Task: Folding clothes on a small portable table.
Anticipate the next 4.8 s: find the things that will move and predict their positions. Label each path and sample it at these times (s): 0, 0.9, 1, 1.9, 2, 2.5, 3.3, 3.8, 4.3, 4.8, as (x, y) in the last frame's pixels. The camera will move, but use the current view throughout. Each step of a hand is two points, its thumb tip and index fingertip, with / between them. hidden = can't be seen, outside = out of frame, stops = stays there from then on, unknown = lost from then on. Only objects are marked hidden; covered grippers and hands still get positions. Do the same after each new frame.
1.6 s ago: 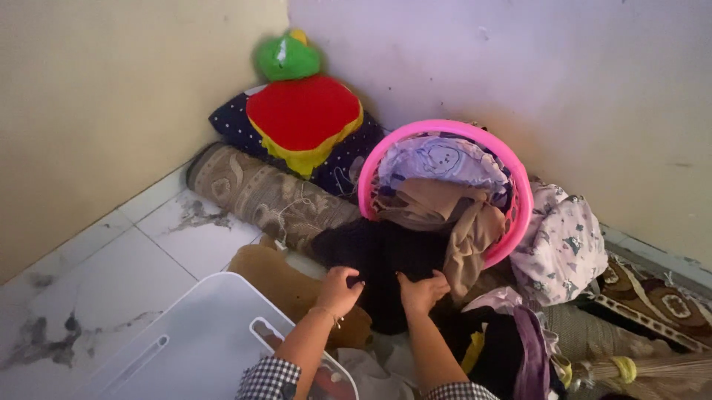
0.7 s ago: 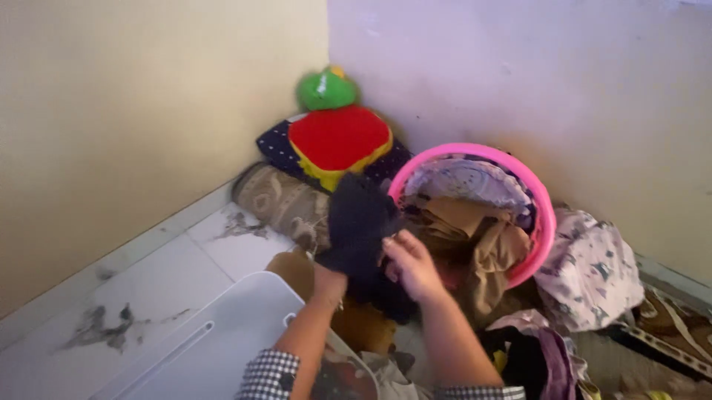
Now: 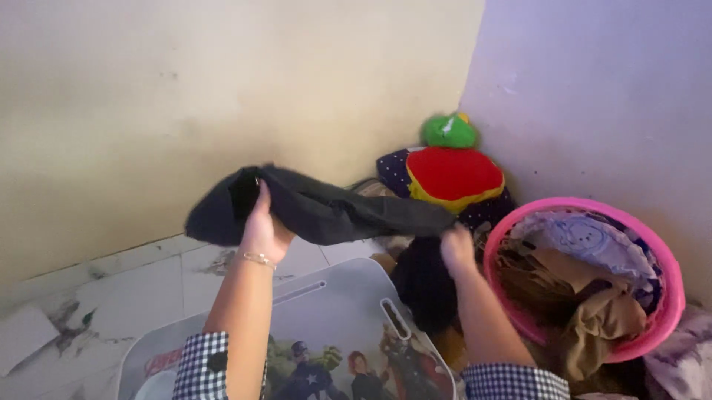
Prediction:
black drawstring pants: (356, 217) (312, 267) (301, 273) (271, 238) (256, 212) (272, 264) (232, 205) (251, 281) (231, 196) (220, 241)
left hand: (261, 182)/(288, 178) (285, 250)/(283, 218) (283, 245)/(278, 215) (133, 187)/(117, 170) (116, 143)/(81, 123) (173, 212)/(214, 243) (107, 173)/(85, 156) (180, 243)/(177, 226) (165, 270)/(177, 258) (100, 222)/(110, 216)
right hand: (445, 234)/(442, 232) (330, 192)/(317, 180) (322, 256)/(315, 197) (365, 152)/(354, 120) (341, 121)/(341, 79) (341, 174)/(332, 190) (347, 140)/(332, 132) (315, 206)/(311, 206) (328, 200)/(326, 199) (315, 164)/(298, 159)

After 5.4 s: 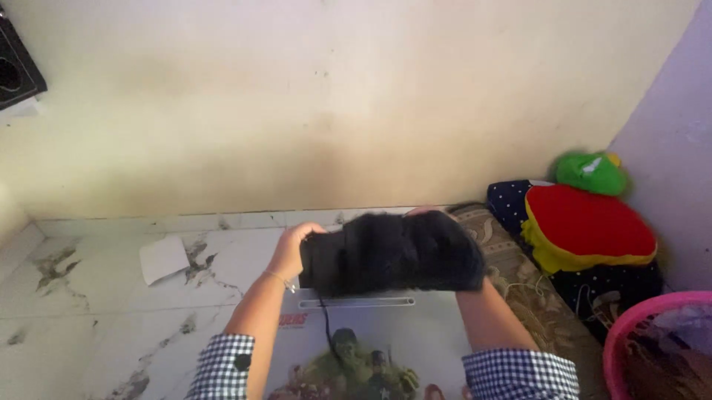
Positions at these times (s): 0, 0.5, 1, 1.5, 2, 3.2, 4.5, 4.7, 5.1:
black drawstring pants: (389, 256) (367, 343) (368, 357) (350, 336) (347, 342) (364, 269) (371, 336) (373, 347) (374, 328)
left hand: (319, 243)/(325, 238) (293, 388)/(333, 385) (336, 298)/(321, 309) (299, 277)/(291, 285) (302, 292)/(290, 307) (311, 161)/(307, 167) (321, 326)/(321, 333) (331, 336)/(321, 327) (333, 348)/(328, 346)
right hand: (422, 281)/(407, 267) (458, 383)/(422, 376) (394, 290)/(414, 301) (390, 265)/(392, 272) (369, 286)/(386, 294) (437, 165)/(428, 167) (428, 292)/(429, 301) (402, 308)/(420, 327) (414, 362)/(430, 357)

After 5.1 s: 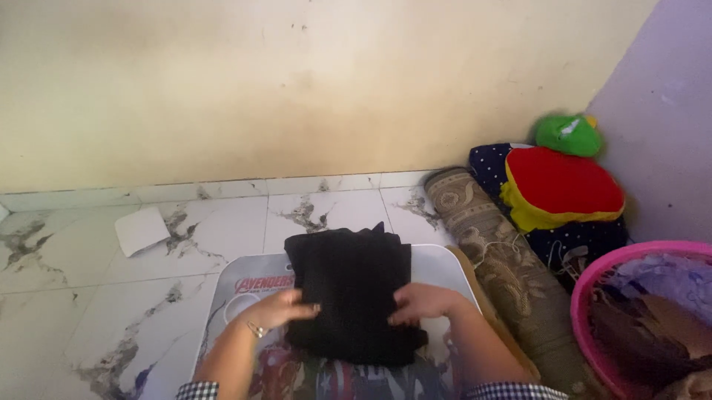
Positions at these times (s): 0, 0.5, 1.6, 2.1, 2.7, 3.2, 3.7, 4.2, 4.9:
black drawstring pants: (354, 296) (349, 288) (348, 279) (359, 268) (352, 245) (359, 188) (346, 205) (344, 148) (348, 299)
left hand: (313, 316)/(309, 314) (296, 298)/(293, 307) (287, 298)/(294, 291) (319, 304)/(312, 289) (305, 241)/(297, 242) (313, 161)/(285, 138) (298, 145)/(288, 142) (254, 125)/(240, 105) (259, 289)/(296, 268)
right hand: (394, 327)/(410, 321) (408, 333)/(411, 322) (404, 321)/(417, 324) (425, 254)/(419, 259) (407, 207)/(410, 203) (437, 147)/(447, 137) (420, 135)/(428, 130) (447, 137)/(471, 99) (420, 269)/(396, 260)

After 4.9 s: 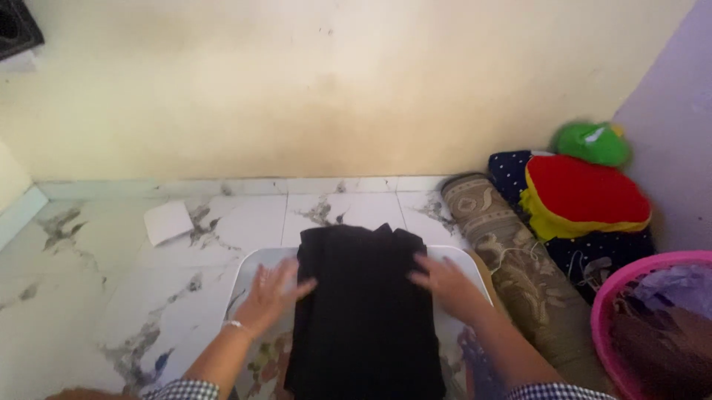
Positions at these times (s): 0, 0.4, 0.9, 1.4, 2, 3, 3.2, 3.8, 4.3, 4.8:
black drawstring pants: (363, 313) (365, 313) (368, 272) (368, 248) (365, 275) (361, 308) stops
left hand: (274, 298)/(312, 279) (294, 312)/(336, 306) (314, 289)/(312, 288) (326, 239)/(307, 235) (323, 271)/(309, 263) (318, 300)/(300, 280) (334, 280)/(307, 255) (327, 272)/(309, 255) (338, 287)/(325, 265) (324, 315)/(305, 323)
right hand: (439, 287)/(414, 276) (445, 348)/(394, 316) (424, 285)/(422, 286) (416, 237)/(419, 233) (426, 272)/(421, 270) (403, 275)/(418, 264) (401, 264)/(418, 244) (401, 269)/(408, 250) (390, 278)/(396, 258) (408, 278)/(437, 279)

